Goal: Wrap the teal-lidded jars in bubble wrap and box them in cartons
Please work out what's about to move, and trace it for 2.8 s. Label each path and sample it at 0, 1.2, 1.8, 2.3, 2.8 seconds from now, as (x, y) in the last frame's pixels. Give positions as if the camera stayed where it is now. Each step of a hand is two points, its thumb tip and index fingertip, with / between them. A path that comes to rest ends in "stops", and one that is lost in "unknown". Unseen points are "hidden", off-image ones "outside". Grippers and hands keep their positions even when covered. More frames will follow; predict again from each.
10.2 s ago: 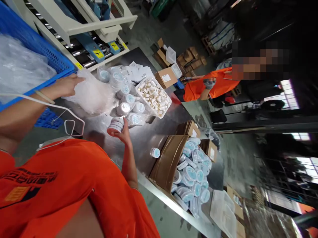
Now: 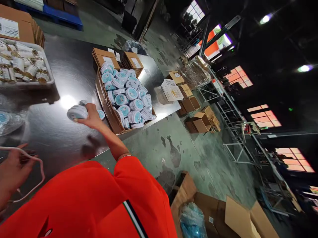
stack of teal-lidded jars: (77, 113) (43, 155) (44, 154) (38, 152) (35, 157)
right hand: (75, 120)/(79, 107) (51, 162)/(34, 150) (46, 160)/(43, 150) (38, 156)/(33, 145) (38, 162)/(26, 149)

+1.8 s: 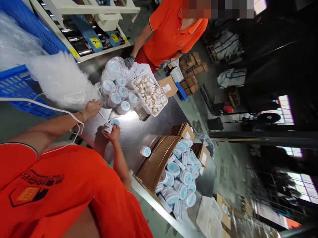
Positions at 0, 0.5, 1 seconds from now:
clear bubble wrap bag: hidden (68, 80) (60, 74)
left hand: (98, 107)/(99, 108) (83, 96)/(79, 88) (56, 49)/(44, 52)
right hand: (105, 132)/(110, 127) (107, 127)/(112, 120) (103, 129)/(110, 119)

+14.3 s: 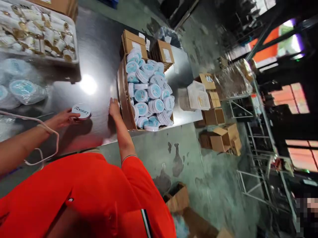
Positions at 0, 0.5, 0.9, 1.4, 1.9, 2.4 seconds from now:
stack of teal-lidded jars: (81, 112) (68, 119) (55, 130) (78, 119) (77, 119) (76, 122)
single teal-lidded jar: hidden (82, 114) (64, 130) hidden hidden hidden
clear bubble wrap bag: hidden hidden hidden outside outside (11, 122)
left hand: (86, 113)/(82, 111) (67, 121)/(64, 118) (46, 138)/(45, 130) outside unknown
right hand: (107, 105)/(108, 101) (83, 109)/(86, 109) (59, 130)/(63, 122) (77, 125)/(77, 110) (76, 125)/(77, 110) (75, 129)/(78, 113)

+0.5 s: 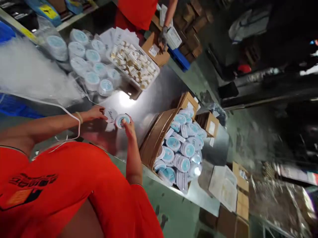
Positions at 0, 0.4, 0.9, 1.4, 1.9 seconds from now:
stack of teal-lidded jars: (110, 116) (97, 118) (112, 120) (112, 120) (110, 121)
single teal-lidded jar: (122, 121) (102, 122) hidden hidden hidden
clear bubble wrap bag: hidden hidden (31, 76) (59, 87) (87, 98)
left hand: (109, 118)/(107, 114) (90, 119)/(93, 113) (17, 71)/(16, 72) unknown
right hand: (124, 117)/(125, 119) (100, 120)/(104, 115) (108, 123)/(117, 113) (108, 123)/(117, 114) (106, 125)/(116, 116)

